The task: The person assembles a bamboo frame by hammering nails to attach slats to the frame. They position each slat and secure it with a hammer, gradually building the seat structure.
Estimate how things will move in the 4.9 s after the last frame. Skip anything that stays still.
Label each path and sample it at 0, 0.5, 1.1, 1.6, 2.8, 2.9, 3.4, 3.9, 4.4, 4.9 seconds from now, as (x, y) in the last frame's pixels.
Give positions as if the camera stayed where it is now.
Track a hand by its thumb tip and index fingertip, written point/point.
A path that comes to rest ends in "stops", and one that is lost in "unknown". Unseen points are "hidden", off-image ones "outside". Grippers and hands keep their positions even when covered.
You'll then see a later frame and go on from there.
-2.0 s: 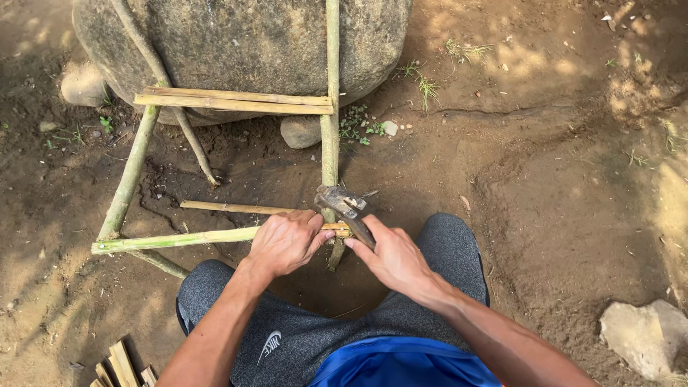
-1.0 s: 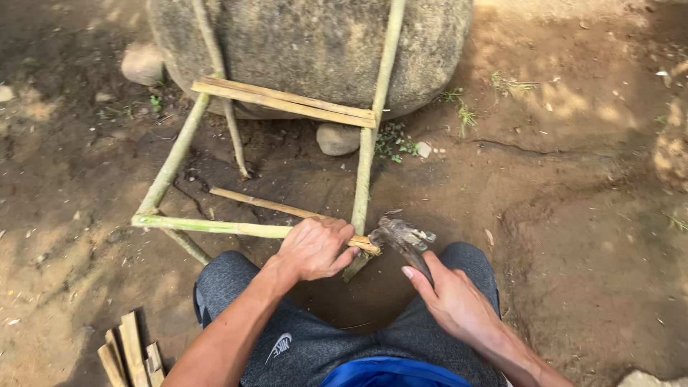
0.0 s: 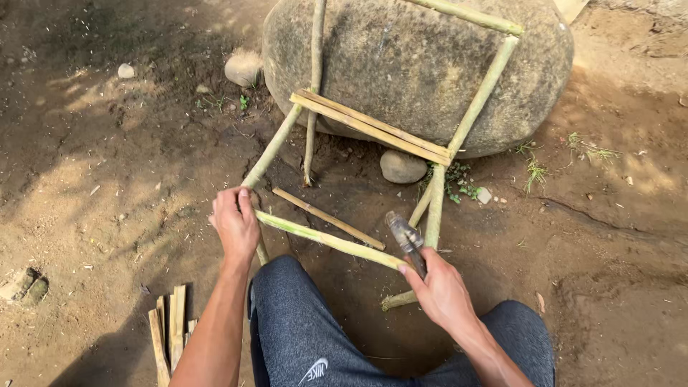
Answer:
claw hammer: (416, 260) (416, 256) (406, 234) (296, 217) (305, 228) (305, 228) (299, 211) (266, 209) (377, 197) (454, 219)
bamboo chair frame: (371, 128) (359, 115) (350, 107) (346, 124) (348, 130) (351, 131) (350, 130) (352, 128) (363, 126) (366, 126)
left hand: (245, 194)/(248, 194) (241, 183)/(253, 203) (232, 180)/(250, 191) (216, 204)/(218, 197) (240, 207)/(231, 207) (239, 207)/(232, 208) (216, 213)/(232, 203) (225, 210)/(238, 201) (230, 203)/(234, 203) (279, 184)/(256, 165)
right hand: (404, 268)/(414, 260) (396, 258)/(410, 255) (380, 242)/(390, 233) (278, 244)/(300, 222) (287, 244)/(298, 233) (287, 243)/(299, 232) (275, 221)/(293, 215) (250, 213)/(270, 214) (357, 200)/(366, 199) (442, 213)/(451, 213)

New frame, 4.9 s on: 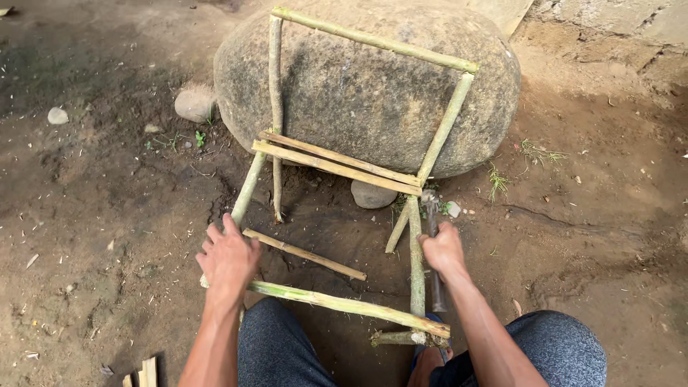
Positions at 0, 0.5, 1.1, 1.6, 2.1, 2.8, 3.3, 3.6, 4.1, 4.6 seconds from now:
claw hammer: (434, 245) (421, 248) (423, 256) (423, 263) (461, 265) (447, 326) (444, 316) (470, 352) (439, 348) (439, 346)
bamboo chair frame: (339, 163) (344, 156) (338, 159) (338, 157) (332, 152) (334, 153) (336, 154) (333, 151) stops
left hand: (254, 235)/(226, 217) (230, 225)/(225, 223) (335, 261)/(332, 242) (396, 325)/(396, 322) (400, 315)/(401, 297) (406, 326)/(411, 310) (427, 336)/(422, 303) (419, 329)/(412, 299) (392, 312)/(398, 300) (397, 316)/(403, 302)
right hand: (422, 240)/(431, 238) (408, 240)/(425, 232) (407, 240)/(406, 240) (410, 238)/(410, 239) (465, 247)/(466, 243) (442, 312)/(451, 301) (440, 301)/(444, 290) (464, 336)/(467, 323) (435, 320)/(435, 317) (437, 320)/(434, 316)

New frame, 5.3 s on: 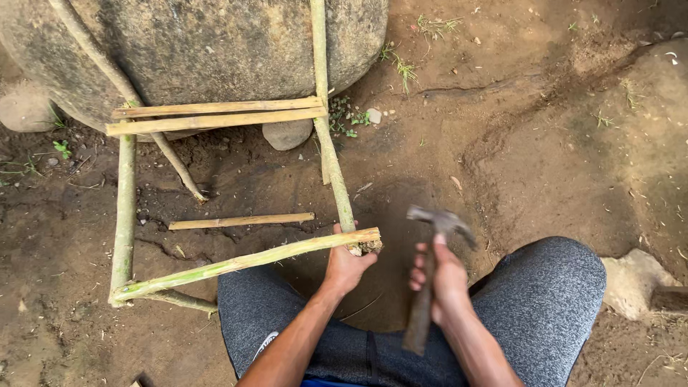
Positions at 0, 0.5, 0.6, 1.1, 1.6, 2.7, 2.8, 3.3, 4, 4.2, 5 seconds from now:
claw hammer: (428, 273) (431, 283) (417, 296) (411, 292) (414, 293) (418, 270) (419, 270) (407, 206) (355, 161) (347, 155) (290, 142)
bamboo chair frame: (217, 116) (222, 118) (225, 118) (229, 109) (226, 110) (231, 110) (234, 112) (238, 117) stops
left hand: (377, 253)/(357, 225) (377, 255)/(359, 226) (375, 256)/(357, 227) (373, 258)/(356, 227) (374, 259)/(356, 227) (369, 258)/(339, 218) (361, 263)/(340, 234) (261, 217)/(251, 206) (237, 152)/(211, 115) (230, 162)/(206, 119) (160, 139)/(129, 138)
right hand: (443, 239)/(420, 249) (443, 247)/(423, 259) (416, 258)/(403, 277) (408, 262)/(396, 280) (407, 258)/(397, 277) (409, 244)/(406, 250) (407, 243)/(409, 249) (383, 196)/(381, 185) (337, 152)/(336, 146) (324, 147)/(324, 145) (266, 136)/(266, 139)

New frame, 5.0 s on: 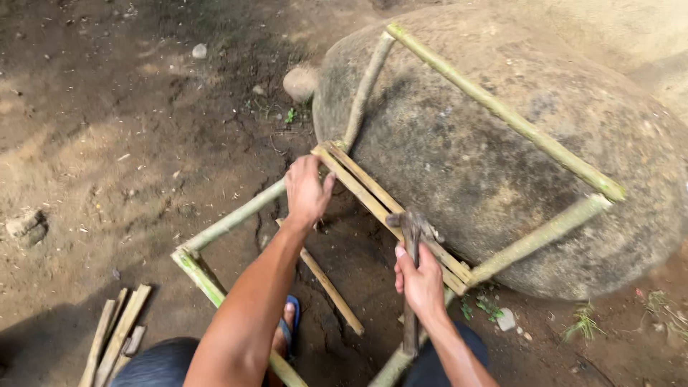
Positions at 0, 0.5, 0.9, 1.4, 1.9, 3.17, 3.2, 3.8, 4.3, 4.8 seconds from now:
claw hammer: (411, 274) (340, 154) (313, 118) (316, 103) (321, 118) (440, 267) (445, 274) (479, 336) (472, 363) (432, 365)
left hand: (335, 177)/(321, 159) (340, 162)/(309, 178) (335, 163)/(308, 181) (338, 165)/(307, 178) (337, 167)/(307, 178) (303, 184)/(289, 170) (299, 188)/(285, 174) (256, 229)/(243, 202) (276, 217)/(261, 196) (415, 291)/(404, 291)
right hand: (399, 251)/(397, 250) (353, 172)/(356, 181) (327, 144)/(341, 150) (333, 125)/(343, 135) (344, 126)/(351, 143) (424, 275)/(431, 275) (428, 280)/(436, 278) (438, 302)/(452, 295) (447, 308)/(456, 309) (423, 336)/(436, 347)

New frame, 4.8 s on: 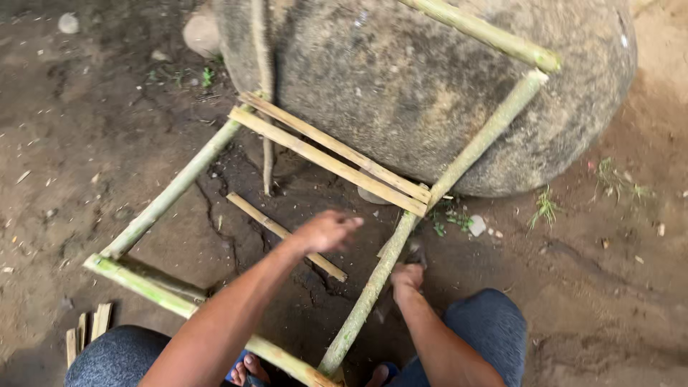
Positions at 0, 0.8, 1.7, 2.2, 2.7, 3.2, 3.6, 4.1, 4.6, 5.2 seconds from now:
claw hammer: (400, 282) (394, 306) stops
bamboo chair frame: (331, 155) (326, 147) (329, 148) (331, 150) (329, 149) (330, 142) (332, 139) (341, 143) (336, 146) (331, 141)
left hand: (362, 221)/(355, 224) (401, 233)/(390, 235) (404, 227)/(393, 222) (254, 99)/(228, 88) (262, 82)/(246, 79) (262, 75)/(241, 74) (264, 69)/(248, 65) (269, 76)/(250, 70) (262, 85)/(234, 60) (211, 141)/(204, 127)
right hand: (396, 259)/(412, 264) (401, 234)/(407, 223) (423, 203)/(405, 206) (405, 205)/(405, 204) (399, 199)/(401, 200) (399, 196)/(405, 196) (399, 200)/(403, 198) stops

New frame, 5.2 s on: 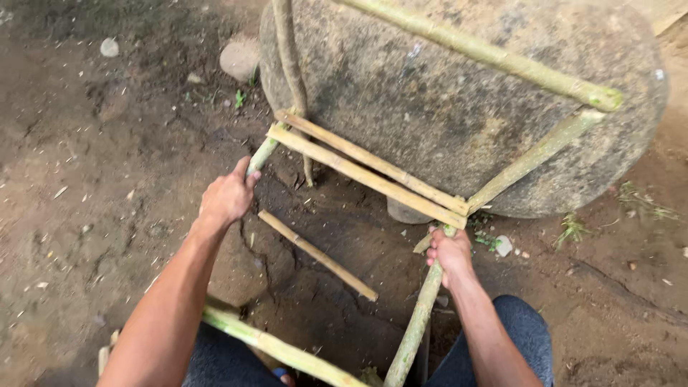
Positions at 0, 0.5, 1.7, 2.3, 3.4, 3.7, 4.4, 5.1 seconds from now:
tan bamboo slat: (318, 256) (318, 256) (322, 251) (434, 268) (673, 323) (682, 308) (342, 213) (348, 202)
left hand: (257, 168)/(248, 154) (276, 188)/(252, 159) (343, 311)/(328, 294) (377, 307)/(356, 292) (481, 288)/(473, 239) (457, 253)/(443, 239) (319, 203)/(297, 192) (327, 197)/(304, 182)
right hand: (432, 228)/(440, 227) (428, 228)/(445, 226) (363, 306)/(368, 292) (495, 280)/(498, 273) outside outside (428, 258)/(419, 254) (425, 258)/(431, 241)

